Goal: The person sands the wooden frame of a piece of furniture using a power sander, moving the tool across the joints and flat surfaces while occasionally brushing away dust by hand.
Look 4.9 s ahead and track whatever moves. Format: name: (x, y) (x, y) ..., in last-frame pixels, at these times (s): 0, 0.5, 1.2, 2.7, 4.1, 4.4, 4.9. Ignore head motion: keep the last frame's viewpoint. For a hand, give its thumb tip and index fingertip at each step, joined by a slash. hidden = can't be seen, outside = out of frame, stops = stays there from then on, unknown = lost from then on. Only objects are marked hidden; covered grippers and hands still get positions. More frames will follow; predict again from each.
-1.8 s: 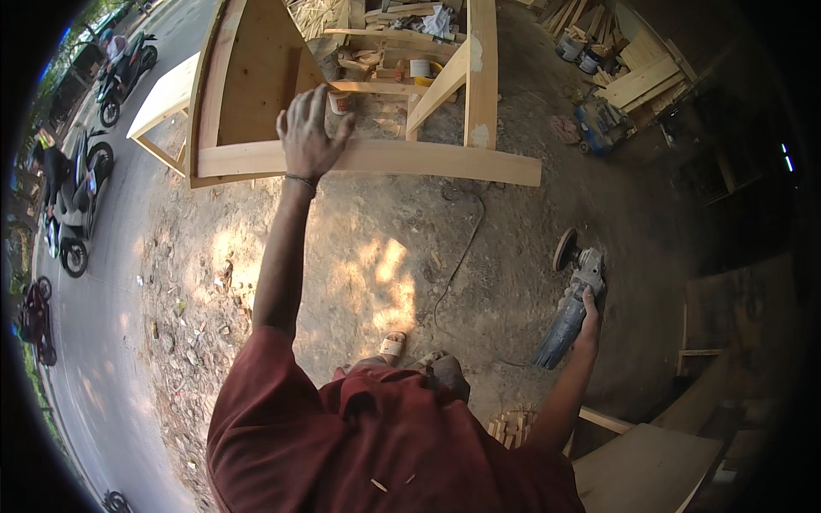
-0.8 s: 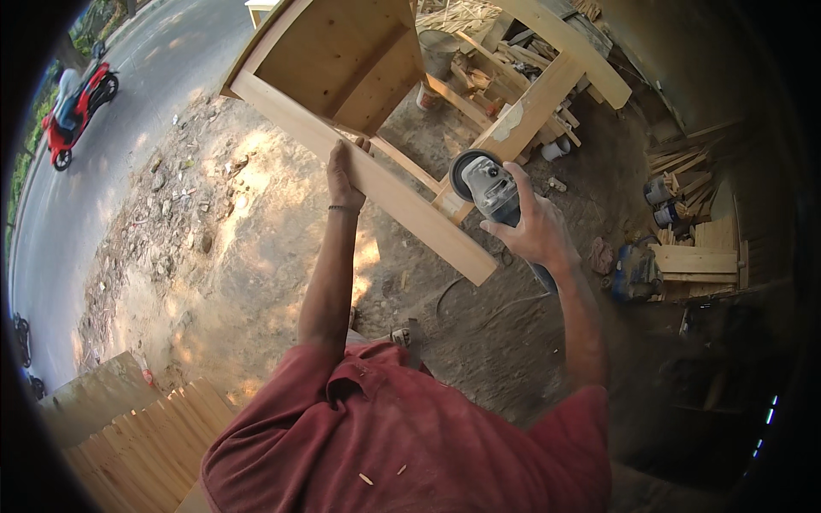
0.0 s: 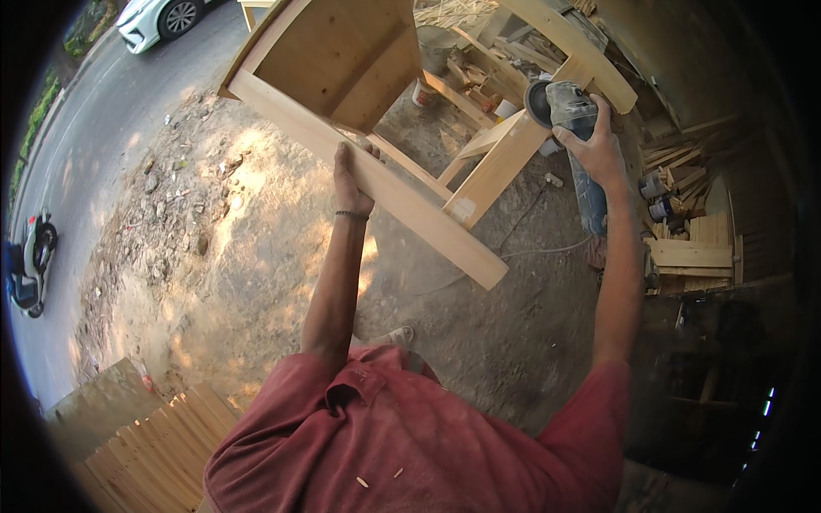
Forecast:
blue and silver power sander: (580, 139) (513, 196) (498, 208) (518, 225) (573, 186) (541, 192) (551, 183)
left hand: (339, 144)/(357, 143) (348, 131)/(366, 132) (351, 130)/(367, 132) (352, 127)/(365, 130) (330, 158)/(349, 158) (325, 165)/(341, 164) (308, 194)/(325, 193)
right hand: (557, 132)/(589, 95) (499, 211)/(526, 154) (485, 224)/(508, 167) (506, 242)/(531, 187) (551, 194)/(582, 148) (524, 211)/(556, 159) (532, 197)/(567, 145)

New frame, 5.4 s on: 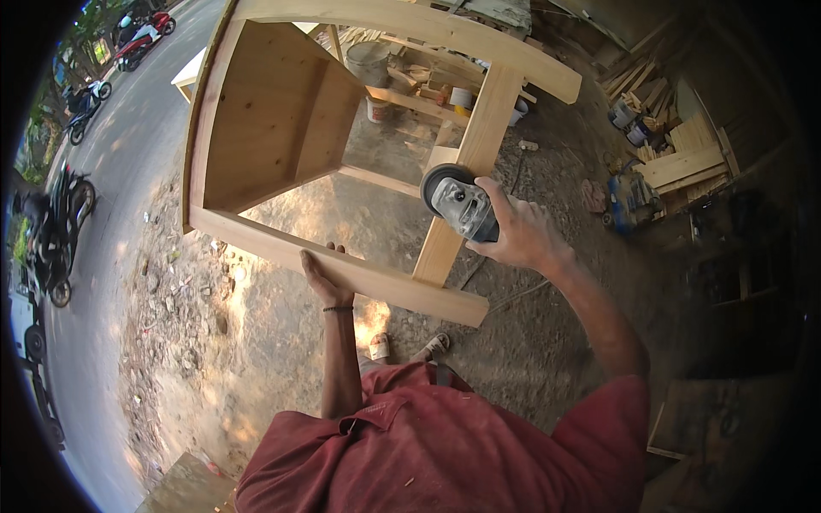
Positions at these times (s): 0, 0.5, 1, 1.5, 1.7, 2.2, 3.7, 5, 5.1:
blue and silver power sander: (478, 221) (517, 142) (520, 132) (547, 153) (547, 167) (552, 163) (470, 219) (498, 126) (498, 128)
left hand: (301, 253)/(318, 245) (297, 271)/(313, 261) (298, 275)/(314, 264) (297, 277)/(313, 268) (297, 274)/(314, 265) (300, 264)/(316, 255) (323, 209)/(343, 202) (307, 279)/(328, 272) (308, 278)/(329, 272)
right hand: (479, 239)/(485, 176) (506, 165)/(523, 103) (504, 152)/(524, 91) (530, 172)/(551, 114) (527, 188)/(551, 130) (534, 181)/(555, 123) (469, 239)/(467, 176) (492, 149)/(494, 89) (494, 156)/(497, 94)

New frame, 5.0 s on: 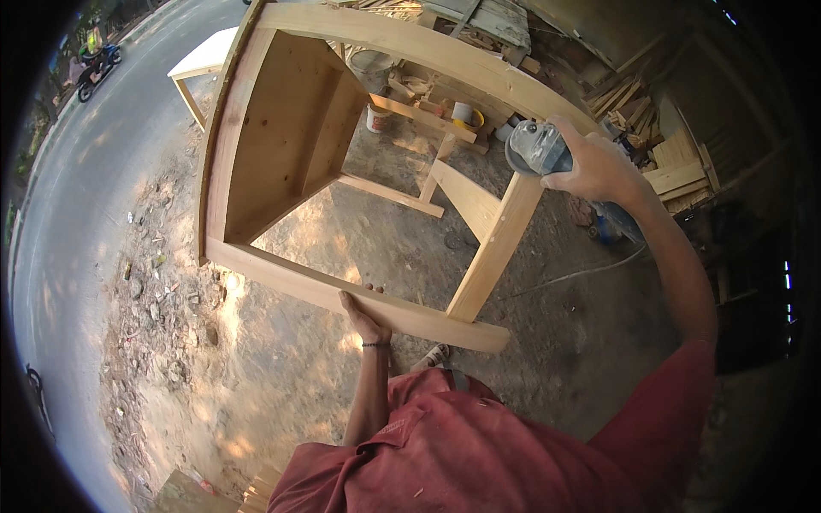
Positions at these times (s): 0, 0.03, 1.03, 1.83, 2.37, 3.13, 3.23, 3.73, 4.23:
blue and silver power sander: (559, 162) (560, 164) (554, 244) (462, 92) (540, 131) (606, 182) (609, 190) (574, 166) (424, 90)
left hand: (340, 295)/(356, 287) (340, 294)/(357, 287) (324, 270)/(328, 244) (314, 297)/(335, 272) (310, 287)/(329, 271) (310, 285)/(326, 271) (310, 284)/(327, 269) (308, 286)/(327, 269) (307, 290)/(321, 259)
right hand: (555, 183)/(556, 127) (557, 189)/(559, 132) (557, 230)/(581, 208) (440, 62)/(499, 44) (529, 99)/(581, 93) (610, 149)/(643, 157) (613, 155)/(645, 163) (569, 130)/(614, 134) (401, 58)/(467, 37)

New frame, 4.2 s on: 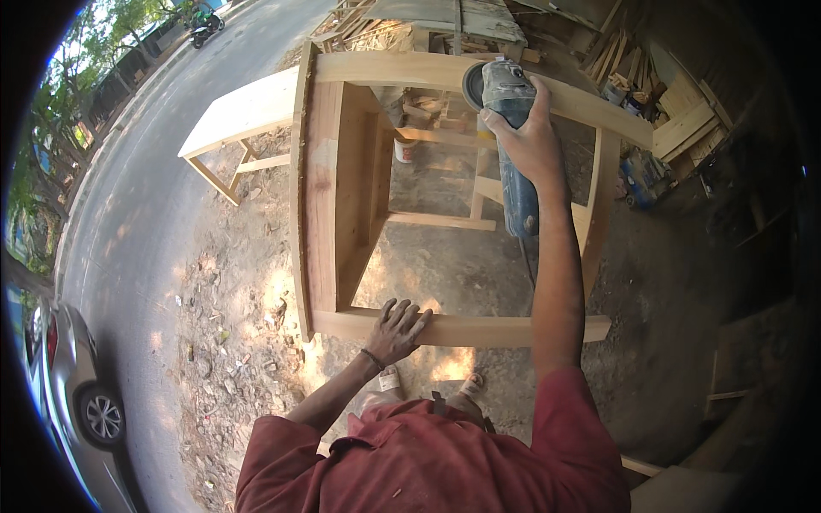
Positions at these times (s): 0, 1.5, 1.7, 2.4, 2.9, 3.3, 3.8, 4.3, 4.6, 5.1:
blue and silver power sander: (513, 139) (404, 101) (415, 99) (455, 116) (381, 104) (362, 97) (350, 100) (364, 106) (356, 100) (348, 101)
left hand: (422, 340)/(433, 309) (419, 339)/(428, 318) (419, 340)/(428, 319) (302, 213)/(305, 200) stops
right hand: (487, 112)/(532, 78) (372, 80)/(419, 35) (379, 78)/(428, 35) (424, 82)/(481, 56) (340, 84)/(393, 41) (321, 75)/(376, 31) (311, 78)/(368, 33) (326, 82)/(383, 39) (320, 76)/(377, 33) (312, 75)/(364, 30)

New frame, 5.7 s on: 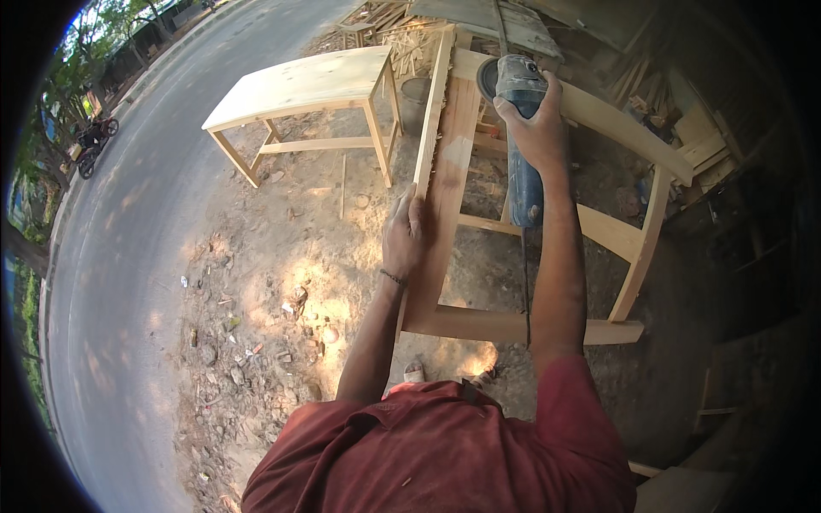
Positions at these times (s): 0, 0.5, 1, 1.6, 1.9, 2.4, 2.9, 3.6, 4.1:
blue and silver power sander: (523, 131) (528, 125) (511, 128) (490, 163) (491, 207) (504, 220) (542, 115) (610, 141) (548, 97)
left hand: (418, 201)/(414, 188) (416, 203)/(414, 189) (417, 203)/(414, 189) (418, 198)/(416, 187) (414, 193)/(416, 183) (414, 190)/(418, 181) (443, 203)/(420, 181) (437, 206)/(417, 181) (434, 228)/(415, 207)
right hand: (498, 97)/(543, 74) (498, 94)/(543, 65) (479, 98)/(525, 68) (469, 143)/(513, 101) (466, 200)/(508, 150) (482, 225)/(511, 168) (516, 110)/(536, 63) (599, 103)/(627, 94) (507, 57)/(539, 30)

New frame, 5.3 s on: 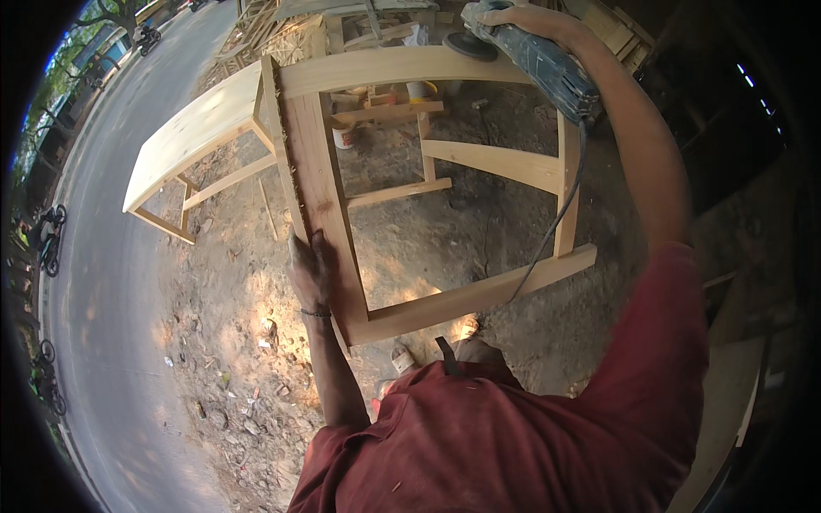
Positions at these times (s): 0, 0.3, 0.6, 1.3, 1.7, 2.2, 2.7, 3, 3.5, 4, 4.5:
blue and silver power sander: (532, 54) (615, 83) (653, 155) (601, 345) (610, 338) (656, 234) (468, 214) (400, 265) (378, 282) (369, 260) (364, 235)
left hand: (319, 233)/(306, 227) (303, 226)/(299, 234) (274, 194)/(268, 198) (264, 125)/(248, 134) (458, 227)/(439, 198) (470, 222)/(434, 201) (418, 265)/(428, 230) (421, 274)/(429, 241) stops
right hand: (489, 22)/(501, 15) (596, 53)/(597, 59) (647, 125)/(644, 135) (619, 331)/(607, 327) (629, 321)/(617, 319) (652, 247)/(662, 204) (473, 231)/(424, 188) (411, 274)/(353, 250) (391, 287)/(337, 267) (387, 266)/(331, 244) (377, 249)/(322, 219)

